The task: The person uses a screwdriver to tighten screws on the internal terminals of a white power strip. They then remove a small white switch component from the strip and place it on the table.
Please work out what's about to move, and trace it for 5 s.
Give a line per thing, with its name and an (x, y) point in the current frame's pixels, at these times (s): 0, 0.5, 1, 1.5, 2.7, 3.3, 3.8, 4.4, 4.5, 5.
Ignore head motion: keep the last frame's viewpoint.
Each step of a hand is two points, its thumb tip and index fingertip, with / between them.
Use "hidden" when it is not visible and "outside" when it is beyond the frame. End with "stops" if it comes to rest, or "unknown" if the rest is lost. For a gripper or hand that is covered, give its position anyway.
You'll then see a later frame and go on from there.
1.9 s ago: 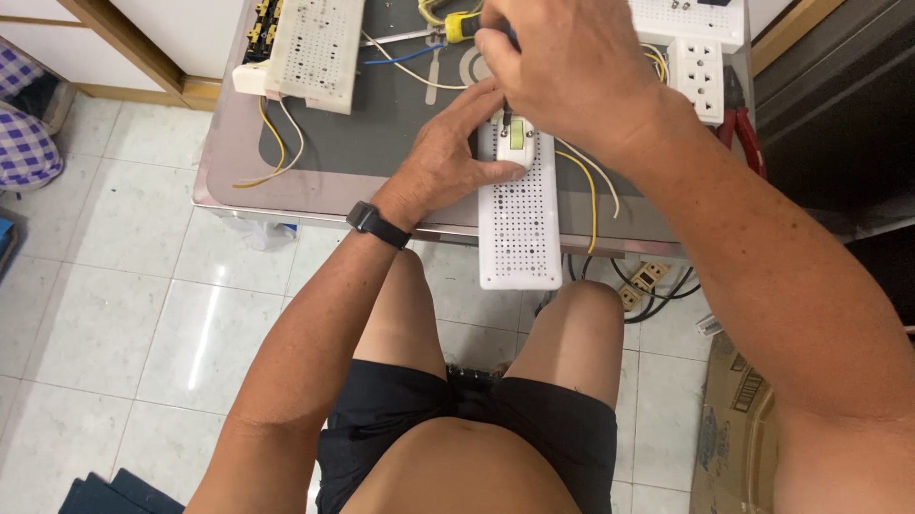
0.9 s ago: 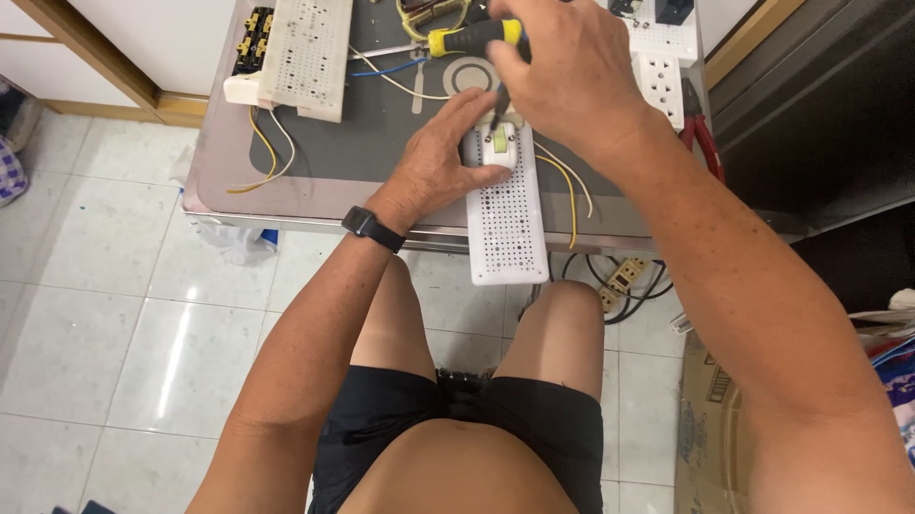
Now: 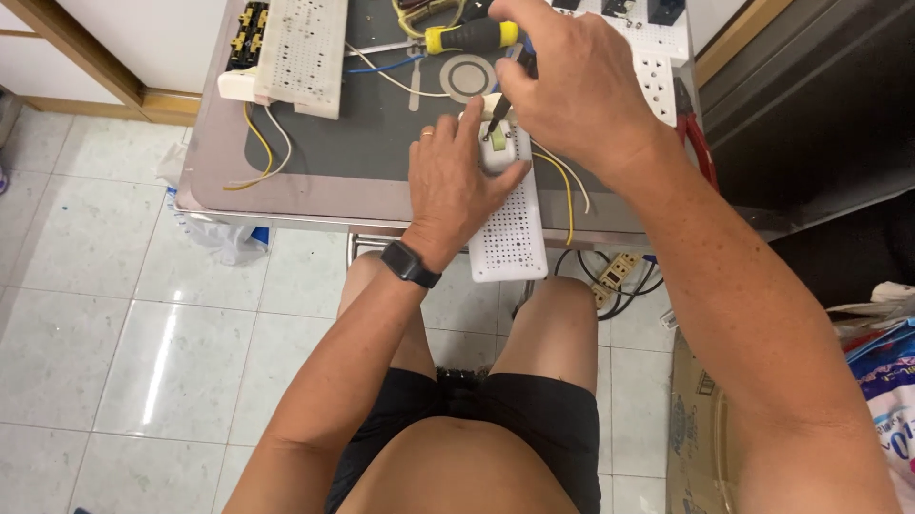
blue-handled screwdriver: (515, 83) (586, 103) (582, 167) (556, 185) (560, 197) (559, 204) (565, 206) (556, 195) (559, 188) (612, 118)
white switch with green rocker and wires: (497, 144) (498, 128) (493, 110) (486, 16) (625, 59) (616, 79) (631, 82) (619, 87) stops
white perforated mounting board: (505, 200) (508, 191) (528, 177) (513, 181) (513, 181) (513, 181) (513, 181) (513, 181) (513, 181) (514, 197)
cream fuse holder cover: (495, 104) (495, 104) (495, 104) (495, 104) (495, 104) (495, 104) (495, 104) (495, 104) (502, 73) (503, 107)
cream fuse holder base with brass terminals: hidden hidden hidden (507, 98) (507, 98) (507, 98) (507, 98) (505, 90) (505, 88) (506, 120)
left hand: (522, 165)/(479, 101) (511, 146)/(486, 87) (506, 127)/(486, 85) (506, 41)/outside (656, 45)/(633, 71) (640, 85)/(591, 89) (658, 78)/(615, 122) (517, 51)/(498, 64) (487, 79)/(488, 57) (483, 124)/(491, 98)
right hand: (510, 62)/(498, 11) (600, 83)/(600, 53) (598, 171)/(587, 169) (564, 195)/(562, 192) (564, 200)/(562, 203) (561, 203)/(560, 205) (568, 204)/(563, 205) (560, 202)/(560, 197) (559, 200)/(565, 189) (621, 103)/(620, 112)

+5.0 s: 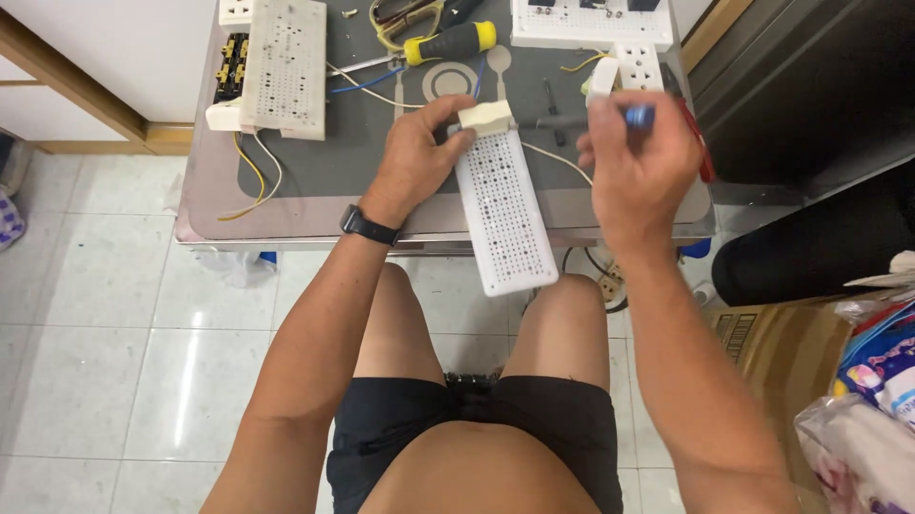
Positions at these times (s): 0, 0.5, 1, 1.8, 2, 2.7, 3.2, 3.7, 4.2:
blue-handled screwdriver: (589, 120) (523, 167) (496, 181) (503, 176) (505, 175) (587, 96) (554, 119) (508, 121) hidden
white perforated mounting board: (503, 204) (509, 214) (510, 208) (513, 216) (513, 216) (509, 212) (506, 226) (506, 240) (505, 240)
cream fuse holder cover: (485, 114) (491, 118) (495, 93) (596, 145) (607, 148) hidden hidden hidden hidden
cream fuse holder base with brass terminals: (489, 127) (494, 132) (494, 119) hidden hidden (487, 119) (492, 139) (482, 145) (475, 146)
left hand: (467, 133)/(473, 106) (493, 128)/(489, 110) (484, 92)/(485, 104) (614, 127)/(591, 123) (623, 107)/(594, 130) (487, 137)/(485, 117) (500, 154)/(502, 124) (492, 159)/(492, 142) (486, 161)/(488, 145)
right hand: (596, 104)/(597, 113) (557, 147)/(546, 156) (513, 154)/(503, 175) (514, 163)/(508, 128) (513, 160)/(505, 152) (609, 65)/(596, 85) (550, 101)/(561, 110) (509, 101)/(519, 105) (489, 86)/(468, 72)

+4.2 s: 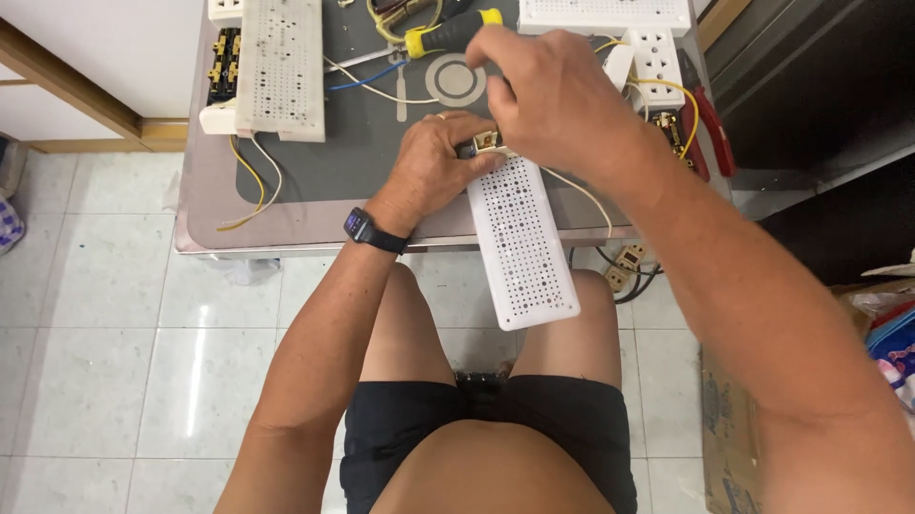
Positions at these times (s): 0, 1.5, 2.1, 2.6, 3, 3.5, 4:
right hand: (504, 78)/(481, 64) (504, 71)/(481, 50) (528, 65)/(495, 42) (514, 69)/(489, 32) (510, 81)/(489, 49) (508, 68)/(499, 46) (504, 65)/(499, 54)

